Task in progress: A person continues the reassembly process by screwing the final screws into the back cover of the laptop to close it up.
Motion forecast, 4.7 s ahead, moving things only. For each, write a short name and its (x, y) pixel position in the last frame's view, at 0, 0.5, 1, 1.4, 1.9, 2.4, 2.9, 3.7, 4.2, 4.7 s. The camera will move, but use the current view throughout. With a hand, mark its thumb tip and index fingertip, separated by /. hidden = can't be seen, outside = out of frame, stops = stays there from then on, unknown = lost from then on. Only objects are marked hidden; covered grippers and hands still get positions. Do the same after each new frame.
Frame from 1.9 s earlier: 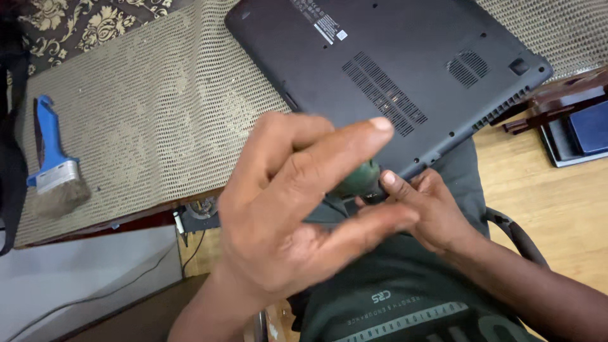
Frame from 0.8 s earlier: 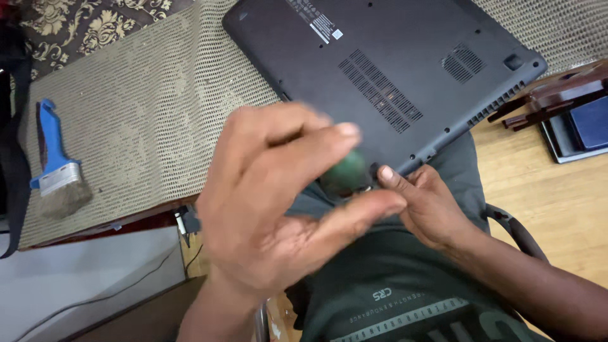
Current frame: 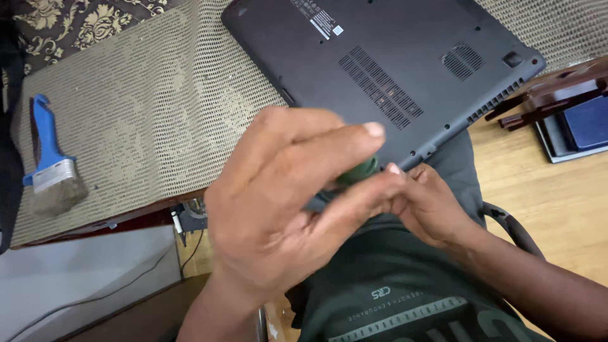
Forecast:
green and black screwdriver: (357, 173) (382, 168) (388, 170) (393, 172) (399, 175) hidden hidden hidden hidden hidden
left hand: (405, 180)/(371, 141) (346, 164)/(408, 136) (417, 212)/(433, 151) (422, 202)/(432, 139) (414, 199)/(423, 135) (412, 199)/(438, 140) (401, 198)/(437, 135) (414, 204)/(445, 167) (413, 227)/(439, 154) (408, 227)/(430, 156)
right hand: (388, 173)/(407, 209) (383, 195)/(394, 199) (388, 202)/(401, 174) (370, 184)/(373, 157) (394, 193)/(374, 171) (354, 202)/(328, 170) (394, 211)/(371, 178) (405, 218)/(392, 184) (385, 192)/(389, 193) (383, 176)/(391, 161)

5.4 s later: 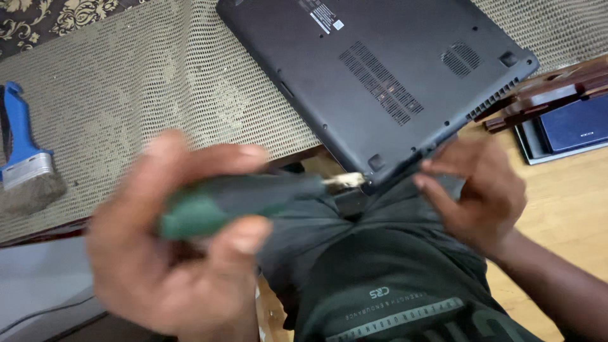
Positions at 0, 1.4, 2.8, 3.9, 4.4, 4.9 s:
green and black screwdriver: (261, 198) (314, 157) (308, 171) (334, 187) (307, 184) (274, 213)
small black screw: hidden hidden hidden (431, 134) (411, 153) (372, 186)
left hand: (263, 226)/(167, 146) (271, 172)/(265, 163) (275, 208)/(256, 194) (302, 228)/(287, 216) (281, 212)/(239, 185) (289, 235)/(183, 197)
right hand: (420, 177)/(430, 173) (387, 168)/(392, 164) (430, 152)/(432, 139) (436, 143)/(431, 140) (419, 164)/(412, 153) (411, 177)/(381, 206)

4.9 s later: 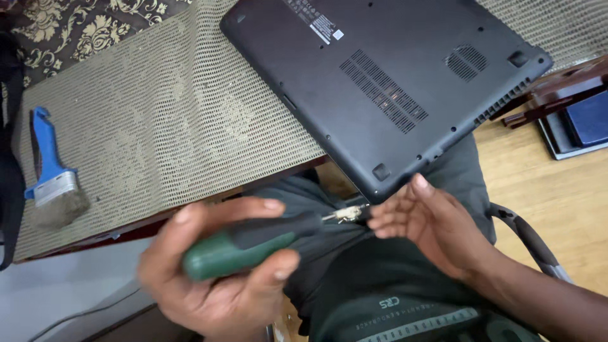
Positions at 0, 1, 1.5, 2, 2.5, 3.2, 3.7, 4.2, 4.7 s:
black laptop: (381, 68) (391, 59) (388, 62) (388, 65) (383, 68) stops
green and black screwdriver: (271, 236) (347, 199) (411, 189) (369, 173) (385, 184) (386, 176) (386, 171) (394, 204) hidden
left hand: (286, 256)/(182, 224) (381, 216)/(335, 157) (437, 195)/(420, 134) (360, 188)/(373, 146) (382, 202)/(389, 148) (424, 232)/(428, 184) (421, 218)/(420, 197) (417, 225)/(416, 181) (422, 229)/(425, 183)
right hand: (419, 183)/(389, 214) (383, 185)/(430, 209) (388, 191)/(425, 214) (383, 177)/(377, 207) (405, 172)/(374, 214) (375, 232)/(365, 183) (395, 220)/(391, 213) (363, 207)/(402, 194) (396, 228)/(361, 186)

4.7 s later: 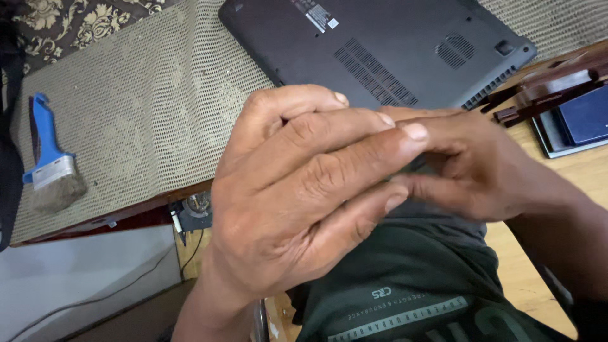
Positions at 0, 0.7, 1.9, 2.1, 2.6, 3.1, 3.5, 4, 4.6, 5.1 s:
black laptop: (374, 51) (374, 51) (374, 51) (374, 51) (374, 51) (374, 51) (408, 38) (413, 28) (378, 34) (365, 49)
green and black screwdriver: hidden hidden hidden hidden hidden hidden (376, 152) (362, 146) (297, 158) (301, 161)
left hand: (407, 183)/(410, 137) (421, 209)/(441, 153) (434, 194)/(456, 136) (438, 199)/(460, 145) (411, 185)/(417, 141) (378, 200)/(405, 145) (386, 166)/(379, 120) (400, 184)/(350, 119) (304, 183)/(247, 149) (316, 187)/(269, 145)
right hand: (386, 197)/(354, 158) (399, 194)/(375, 168) (404, 199)/(392, 181) (405, 208)/(386, 173) (432, 189)/(405, 134) (402, 163)/(375, 172) (386, 161)/(410, 200) (373, 155)/(373, 181) (383, 157)/(369, 181) (393, 157)/(367, 169)

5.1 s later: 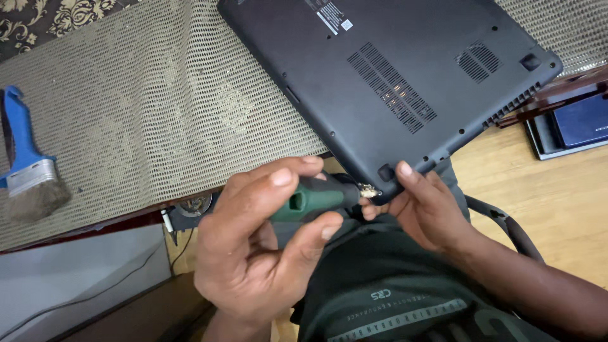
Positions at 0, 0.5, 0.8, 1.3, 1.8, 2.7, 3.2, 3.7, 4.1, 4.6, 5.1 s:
black laptop: (388, 65) (404, 61) (401, 63) (395, 65) (389, 56) (389, 56) (389, 56) (381, 51) (357, 89) (389, 105) (392, 107)
green and black screwdriver: (318, 199) (336, 198) (332, 191) (334, 192) (351, 206) (298, 206) (248, 207) (232, 200) (199, 211) (226, 216) (290, 207)
left hand: (333, 224)/(284, 183) (348, 221)/(301, 183) (342, 217)/(288, 180) (343, 214)/(314, 174) (362, 229)/(350, 180) (301, 233)/(238, 188) (207, 235)/(170, 214) (182, 221)/(177, 191) (146, 229)/(147, 195) (172, 233)/(167, 199) (238, 220)/(217, 181)
right hand: (402, 172)/(373, 181) (393, 172)/(371, 175) (396, 177)/(387, 201) (398, 183)/(393, 205) (390, 235)/(390, 223) (391, 197)/(393, 190) (390, 182)/(405, 141) (543, 77)/(554, 56) (502, 143)/(465, 163) (384, 223)/(371, 190) (393, 208)/(380, 183)

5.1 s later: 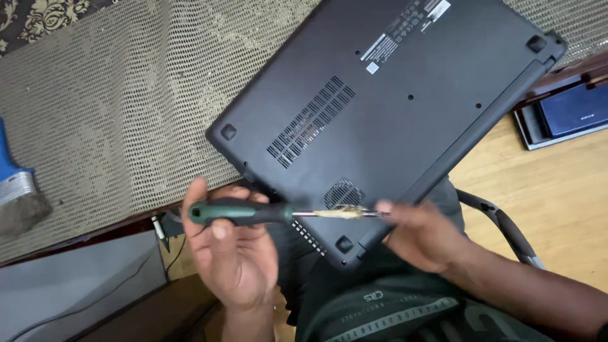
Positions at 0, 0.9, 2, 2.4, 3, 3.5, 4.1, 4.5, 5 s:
black laptop: (378, 106) (379, 112) (359, 102) (338, 101) (336, 73) (355, 74) (342, 75) (335, 72) (339, 69)
green and black screwdriver: (277, 214) (289, 195) (224, 166) (270, 195) (245, 144) (232, 134) (228, 76) (296, 168) (370, 209)
left hand: (223, 230)/(201, 190) (238, 212)/(214, 177) (176, 179)/(158, 140) (224, 208)/(184, 169) (202, 163)/(147, 129) (187, 151)/(149, 124) (179, 92)/(159, 66) (252, 171)/(176, 98) (349, 229)/(251, 161)
right hand: (383, 209)/(369, 183) (374, 202)/(378, 161) (488, 124)/(452, 113) (471, 152)/(438, 132) (454, 148)/(405, 128) (524, 133)/(444, 134) (452, 166)/(431, 189) (448, 169)/(408, 168) (441, 169)/(440, 193)

